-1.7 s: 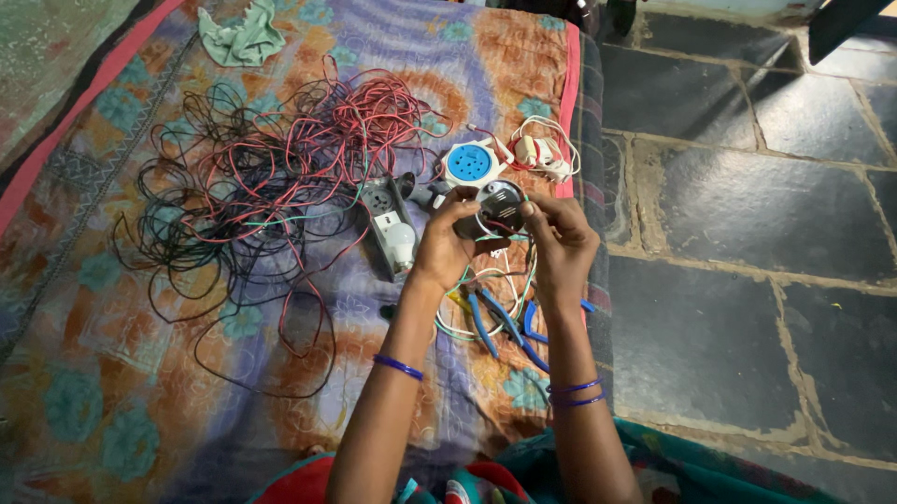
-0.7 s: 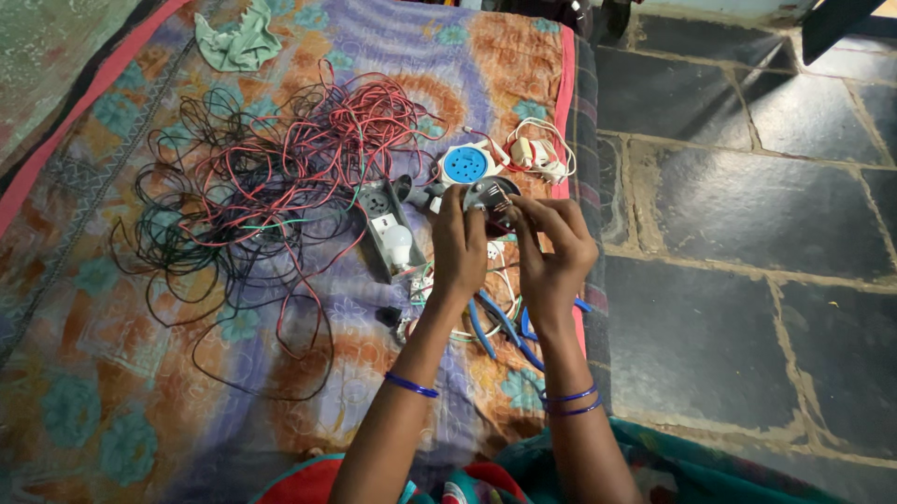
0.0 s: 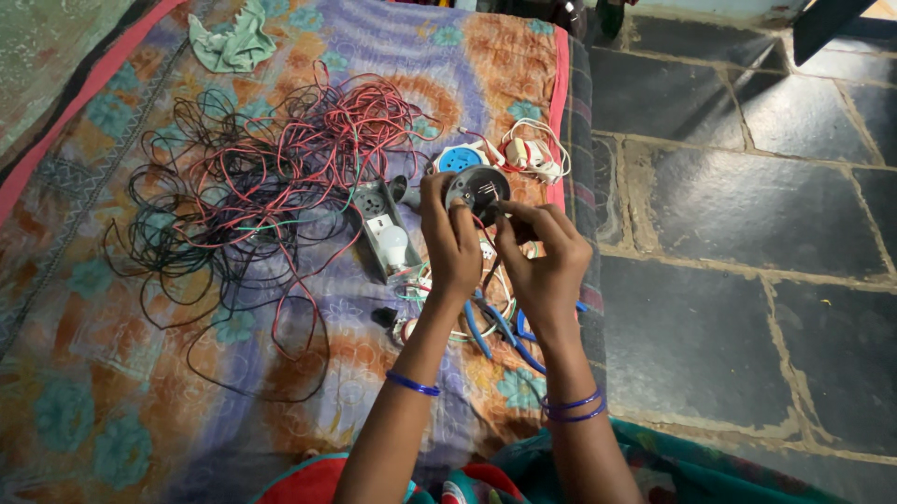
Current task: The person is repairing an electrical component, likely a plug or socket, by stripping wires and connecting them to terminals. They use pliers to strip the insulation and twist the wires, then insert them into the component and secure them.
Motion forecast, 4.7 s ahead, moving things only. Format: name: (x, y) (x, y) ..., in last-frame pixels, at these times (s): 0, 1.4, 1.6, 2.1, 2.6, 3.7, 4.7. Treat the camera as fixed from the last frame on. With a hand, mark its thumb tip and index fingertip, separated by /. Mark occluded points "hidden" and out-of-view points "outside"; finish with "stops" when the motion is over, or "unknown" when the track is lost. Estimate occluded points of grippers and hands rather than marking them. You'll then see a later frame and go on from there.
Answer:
round dark grey bulb holder: (478, 195) (495, 194) (505, 196) (507, 197) (510, 201) (482, 203) (498, 202)
twisted red, green and black wire: (489, 249) (496, 262) (498, 256) (497, 249) hidden (483, 241) (433, 250)
left hand: (456, 198)/(458, 179) (473, 204)/(469, 176) (482, 204)/(483, 182) (486, 204)/(487, 179) (501, 204)/(497, 188) (467, 205)/(470, 190) (483, 209)/(488, 191)

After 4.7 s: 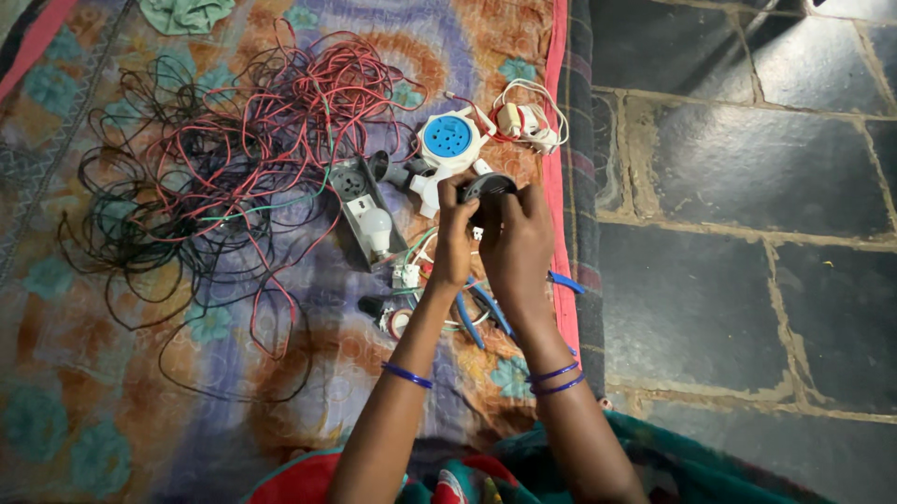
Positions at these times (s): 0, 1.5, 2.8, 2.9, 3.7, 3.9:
round dark grey bulb holder: (488, 196) (504, 206) (497, 209) (490, 205) (477, 196) (474, 194)
twisted red, green and black wire: (416, 252) (419, 268) (416, 262) (417, 262) (476, 275) (476, 255)
left hand: (471, 203)/(477, 182) (490, 214)/(492, 196) (490, 207)/(484, 196) (479, 205)/(476, 195) (458, 199)/(459, 181) (446, 189)/(455, 179)

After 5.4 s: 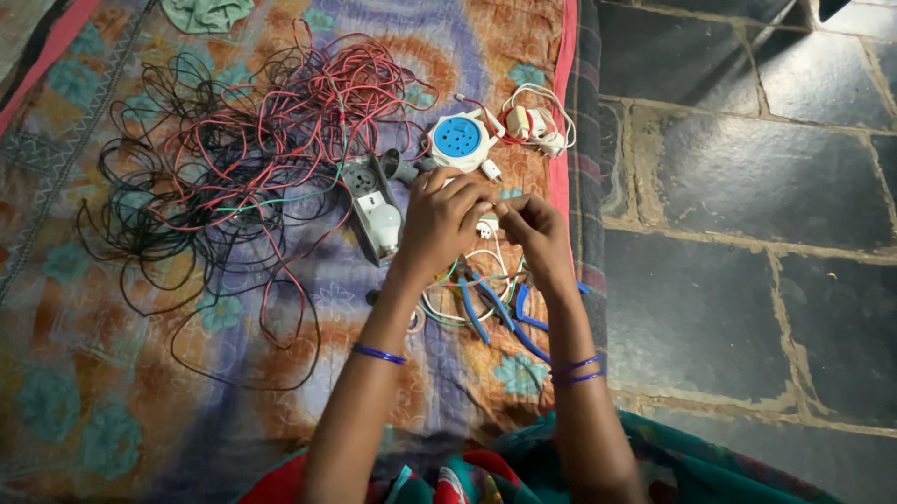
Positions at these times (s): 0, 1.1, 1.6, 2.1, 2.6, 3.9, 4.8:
twisted red, green and black wire: (510, 252) (515, 256) (521, 248) (506, 225) (525, 249) (518, 205) (524, 247)
left hand: (488, 204)/(486, 199) (500, 192)/(499, 194) (470, 164)/(487, 168) (506, 182)/(506, 181) (486, 174)/(502, 169) (511, 183)/(510, 180) (508, 190)/(517, 188)
right hand: (502, 209)/(500, 215) (513, 198)/(506, 208) (522, 193)/(517, 194) (511, 200)/(515, 199) (530, 196)/(521, 198) (523, 193)/(531, 194) (531, 198)/(521, 206)

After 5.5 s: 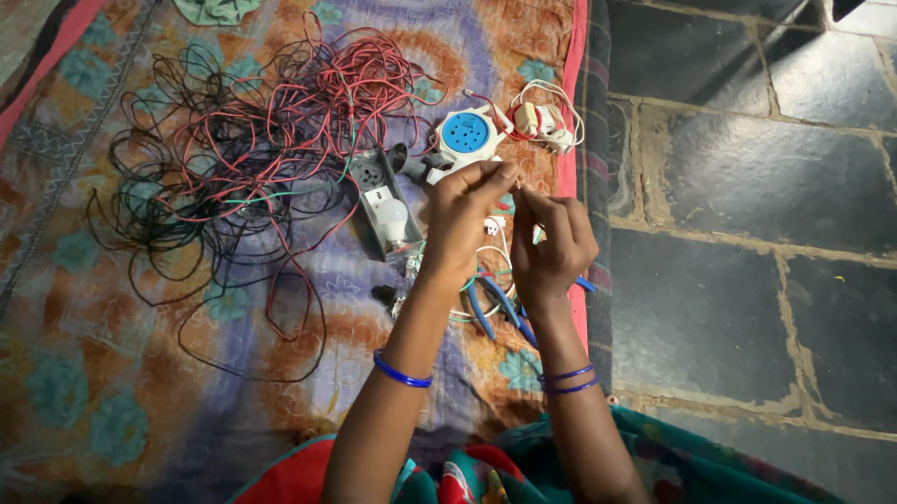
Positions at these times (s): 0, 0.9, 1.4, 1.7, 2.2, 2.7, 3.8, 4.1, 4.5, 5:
twisted red, green and black wire: (516, 203) (521, 197) (536, 240) (529, 198) (528, 242) (547, 220) (613, 138) (450, 70) (466, 67) (531, 80)
left hand: (508, 170)/(517, 171) (518, 177)/(519, 177) (509, 174)/(519, 170) (525, 183)/(521, 182) (520, 189)/(524, 185) (520, 190)/(522, 163) (418, 170)/(406, 181) (351, 99)/(363, 92) (455, 93)/(456, 62) (475, 83)/(446, 20)
right hand: (521, 196)/(529, 190) (525, 198)/(531, 193) (542, 193)/(540, 195) (532, 194)/(539, 192) (537, 197)/(529, 209) (573, 182)/(567, 164) unknown

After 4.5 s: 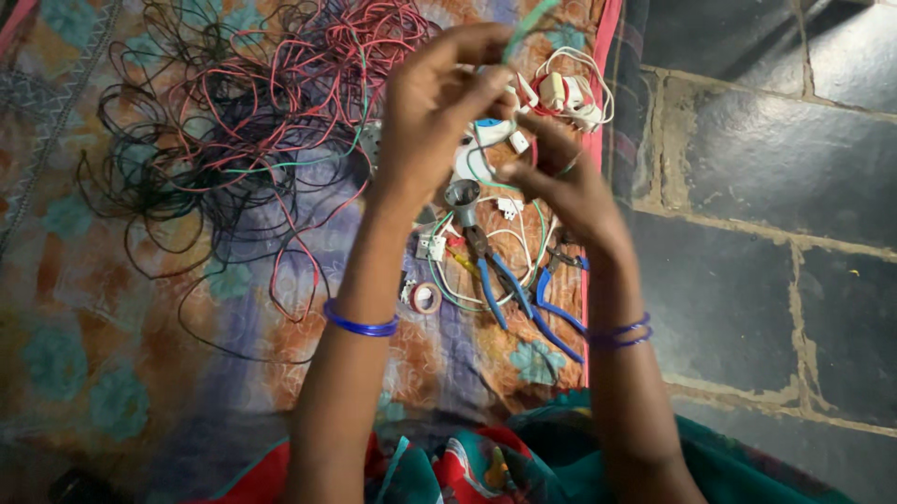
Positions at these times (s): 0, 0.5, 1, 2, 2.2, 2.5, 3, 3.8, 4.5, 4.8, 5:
twisted red, green and black wire: (521, 36) (597, 56) outside outside outside (604, 17) outside outside outside (512, 55) (571, 77)
left hand: (505, 68)/(510, 29) (529, 57)/outside outside/(489, 3) (582, 22)/(602, 32) (571, 11)/(593, 32) (591, 28)/(600, 38) (572, 2)/(590, 10) (613, 14)/(612, 0) outside outside (561, 66)/(583, 78)
right hand: (506, 167)/(514, 121) (602, 27)/(575, 77) outside outside outside outside outside outside (579, 8)/(581, 15) (546, 91)/(553, 81) (601, 42)/(617, 37)

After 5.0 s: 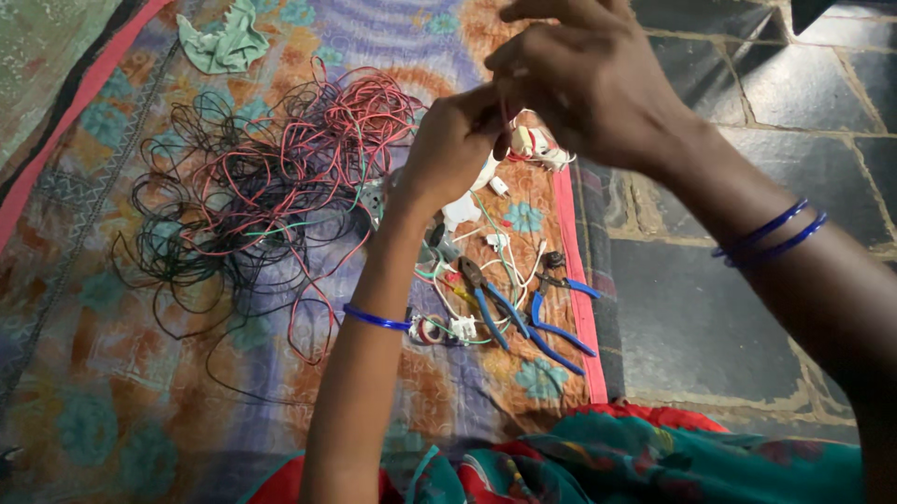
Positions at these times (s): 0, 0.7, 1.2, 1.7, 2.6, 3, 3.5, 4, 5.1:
twisted red, green and black wire: (503, 109) (530, 87) (520, 76) (510, 62) (540, 84) (541, 91) (545, 95) (521, 81) (540, 136)
left hand: (499, 105)/(517, 112) (521, 99)/(518, 84) (511, 89)/(512, 87) (495, 75)/(506, 80) (535, 92)/(542, 72) (540, 96)/(528, 99) (536, 102)/(534, 85) (511, 87)/(509, 86) (541, 126)/(535, 120)
right hand: (512, 81)/(520, 76) (550, 37)/(569, 43) (555, 60)/(555, 51) (544, 79)/(544, 44) (584, 35)/(579, 51) (560, 61)/(556, 72) (566, 63)/(557, 85) (570, 71)/(569, 34) (567, 119)/(556, 113)

